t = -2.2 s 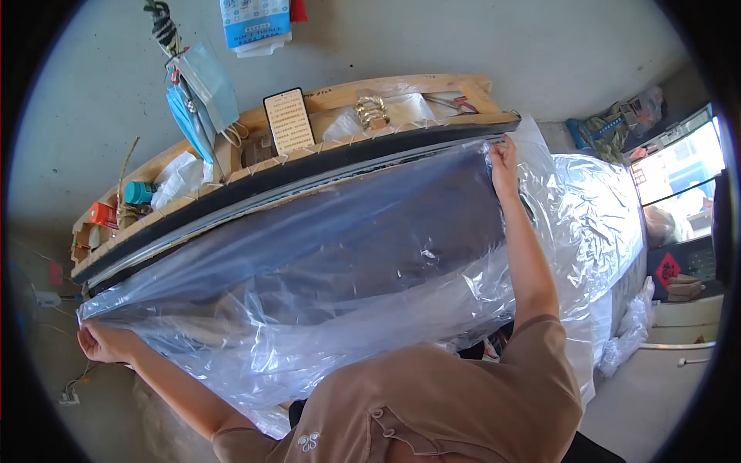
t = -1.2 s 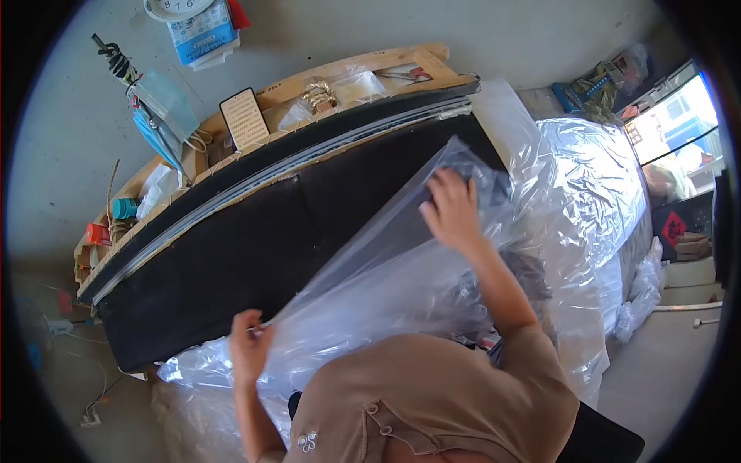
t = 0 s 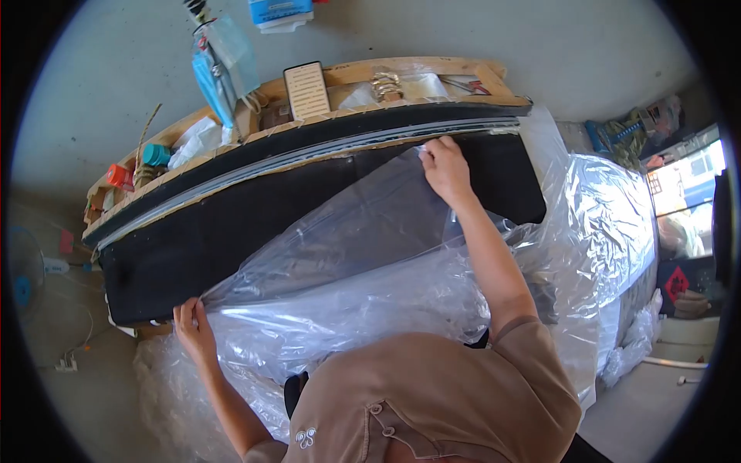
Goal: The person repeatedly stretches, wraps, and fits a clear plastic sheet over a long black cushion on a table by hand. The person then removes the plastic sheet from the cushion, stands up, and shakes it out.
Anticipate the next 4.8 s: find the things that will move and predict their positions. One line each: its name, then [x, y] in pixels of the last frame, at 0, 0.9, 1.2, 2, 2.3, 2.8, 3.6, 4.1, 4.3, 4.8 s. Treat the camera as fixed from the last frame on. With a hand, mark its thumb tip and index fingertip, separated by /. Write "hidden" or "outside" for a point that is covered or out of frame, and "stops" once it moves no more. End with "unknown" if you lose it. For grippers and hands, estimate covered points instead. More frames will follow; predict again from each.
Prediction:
large clear plastic sheet: [353, 272] [350, 230] [364, 244] [361, 296] [368, 283] [362, 289] [378, 292] [377, 305] [347, 322] [331, 311]
left hand: [194, 303]/[195, 300] [216, 183]/[204, 191] [227, 222]/[221, 222] [265, 302]/[256, 286] [305, 256]/[301, 248] [310, 323]/[305, 318] [349, 192]/[337, 181] [105, 308]/[122, 304] [86, 382]/[93, 370] [263, 338]/[259, 334]
right hand: [427, 152]/[430, 150] [482, 109]/[492, 122] [483, 142]/[495, 135] [383, 184]/[381, 172] [414, 158]/[413, 155] [418, 248]/[418, 242] [377, 297]/[378, 290] [432, 285]/[421, 272] [475, 276]/[473, 272] [391, 252]/[389, 243]

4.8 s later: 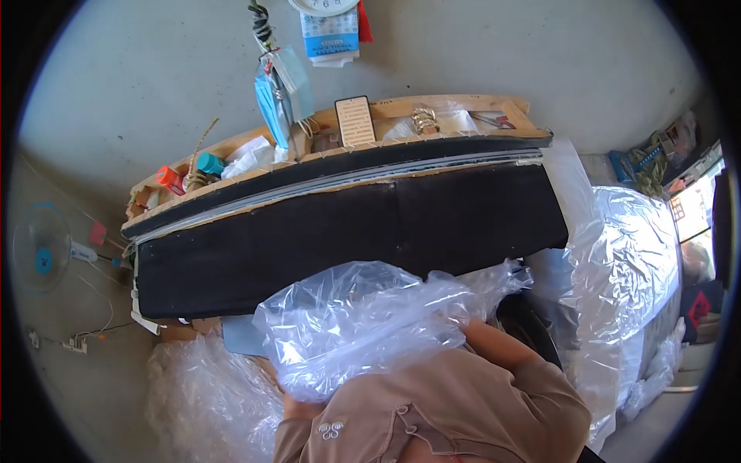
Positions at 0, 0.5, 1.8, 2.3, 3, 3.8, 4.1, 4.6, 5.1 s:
large clear plastic sheet: [365, 324] [403, 331] [470, 294] [480, 303] [464, 261] [530, 293] [532, 284] stops
left hand: [297, 342]/[293, 340] [382, 348]/[377, 335] [157, 272]/[155, 272] [155, 277]/[154, 276] [164, 246]/[159, 250] [296, 220]/[273, 207] stops
right hand: [424, 274]/[423, 266] [520, 262]/[521, 241] [553, 249]/[552, 257] [543, 302]/[545, 303] [537, 181]/[550, 177] [587, 256]/[590, 250] [580, 271]/[581, 274] [573, 232]/[580, 229] [580, 224]/[585, 223]

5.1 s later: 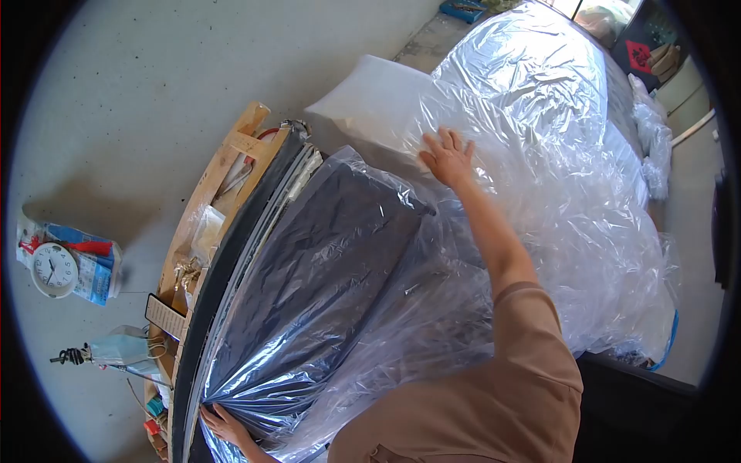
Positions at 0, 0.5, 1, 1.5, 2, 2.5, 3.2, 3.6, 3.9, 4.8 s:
large clear plastic sheet: [428, 284] [432, 295] [434, 332] [432, 333] [439, 335] [448, 331] [442, 335] [434, 354] [421, 352] [410, 330]
left hand: [213, 405]/[200, 407] [213, 405]/[199, 406] [215, 405]/[199, 406] [216, 406]/[200, 406] [255, 392]/[232, 377] [378, 249]/[386, 245] [346, 236]/[356, 251] [417, 293]/[405, 261] [368, 281]/[382, 287] [308, 399]/[309, 363]
right hand: [443, 145]/[449, 135] [511, 208]/[512, 207] [586, 119]/[575, 113] [574, 152]/[592, 135] [453, 260]/[450, 258] [447, 260]/[452, 241] [457, 253]/[468, 253] [455, 256]/[446, 245] [415, 301]/[416, 289] [402, 210]/[391, 200]

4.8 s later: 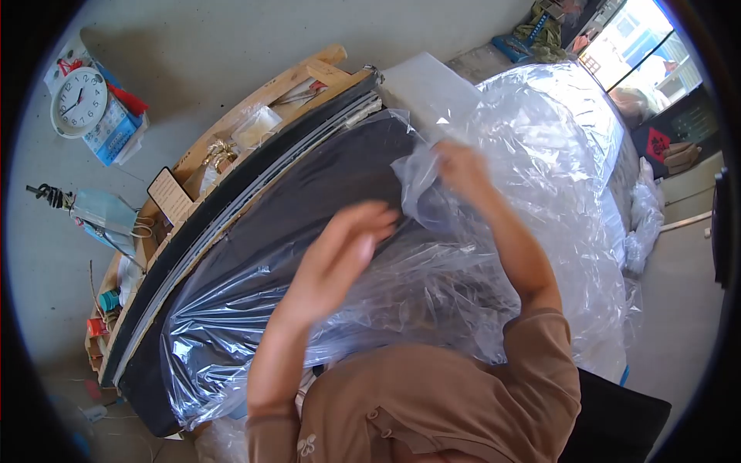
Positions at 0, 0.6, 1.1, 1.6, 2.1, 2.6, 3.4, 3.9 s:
large clear plastic sheet: [417, 266] [400, 265] [416, 270] [388, 268] [335, 296] [213, 397] [289, 321] [280, 316]
left hand: [376, 242]/[380, 215] [198, 327]/[173, 324] [218, 255]/[237, 232] [196, 235]/[202, 240] [184, 262]/[184, 263] [130, 418]/[117, 406] [177, 430]/[176, 413] [193, 382]/[189, 381]
right hand: [442, 160]/[436, 151] [448, 198]/[444, 193] [265, 280]/[256, 272] [541, 211]/[532, 186] [398, 210]/[391, 203] [263, 307]/[211, 222] [397, 349]/[386, 342] [395, 134]/[392, 130]

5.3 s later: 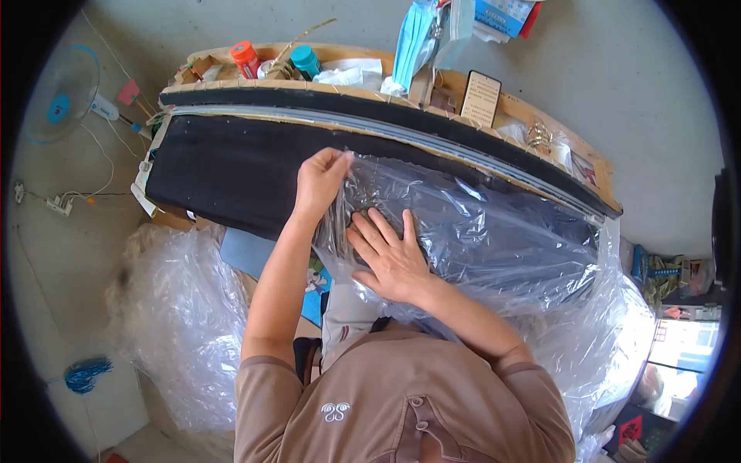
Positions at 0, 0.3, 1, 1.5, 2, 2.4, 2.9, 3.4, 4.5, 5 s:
large clear plastic sheet: [469, 255] [470, 257] [480, 277] [502, 288] [552, 310] [467, 276] [500, 319] [497, 295] [443, 253] [432, 219]
left hand: [349, 155]/[349, 165] [350, 157]/[351, 164] [224, 162]/[221, 160] [205, 151]/[200, 152] [199, 153]/[194, 153] [194, 154]/[190, 157] [185, 156]/[181, 158] [179, 162]/[173, 167] [171, 178]/[174, 172] [242, 107]/[229, 106]
right hand: [359, 273]/[355, 233] [351, 268]/[349, 229] [542, 262]/[557, 246] [587, 274]/[598, 268] [662, 378]/[676, 368] [578, 313]/[593, 293] [578, 313]/[593, 301] [578, 283]/[582, 279] [613, 239]/[611, 233] [604, 220]/[601, 222]

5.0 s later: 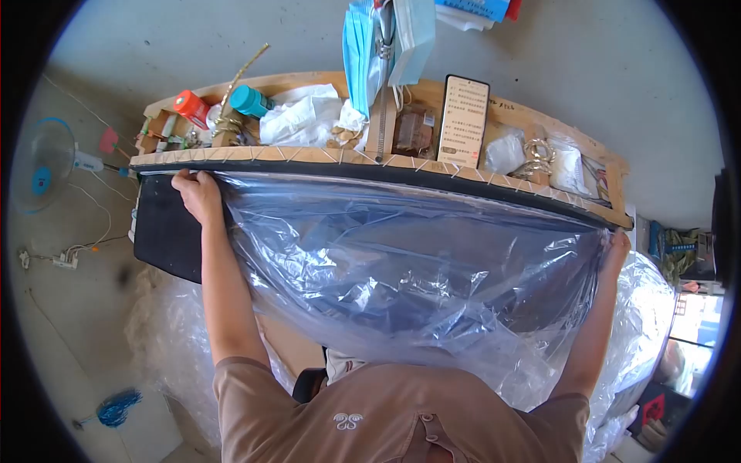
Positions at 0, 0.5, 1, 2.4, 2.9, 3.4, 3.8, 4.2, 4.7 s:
large clear plastic sheet: [411, 272] [468, 290] [491, 328] [454, 285] [424, 306] [396, 290] [330, 361] [358, 332] [395, 340]
left hand: [198, 171]/[187, 172] [173, 207]/[165, 204] [319, 248]/[315, 252] [277, 174]/[259, 178] [246, 191]/[239, 189] [294, 302]/[309, 289] [136, 343]/[124, 299] [329, 288]/[325, 276] [395, 360]/[412, 349]
right hand: [618, 227]/[614, 228] [603, 264]/[614, 251] [544, 319]/[560, 296] [599, 222]/[605, 225] [583, 254]/[582, 247] [595, 251]/[592, 239] [424, 351]/[414, 337] [491, 353]/[456, 367] [440, 304]/[430, 279]

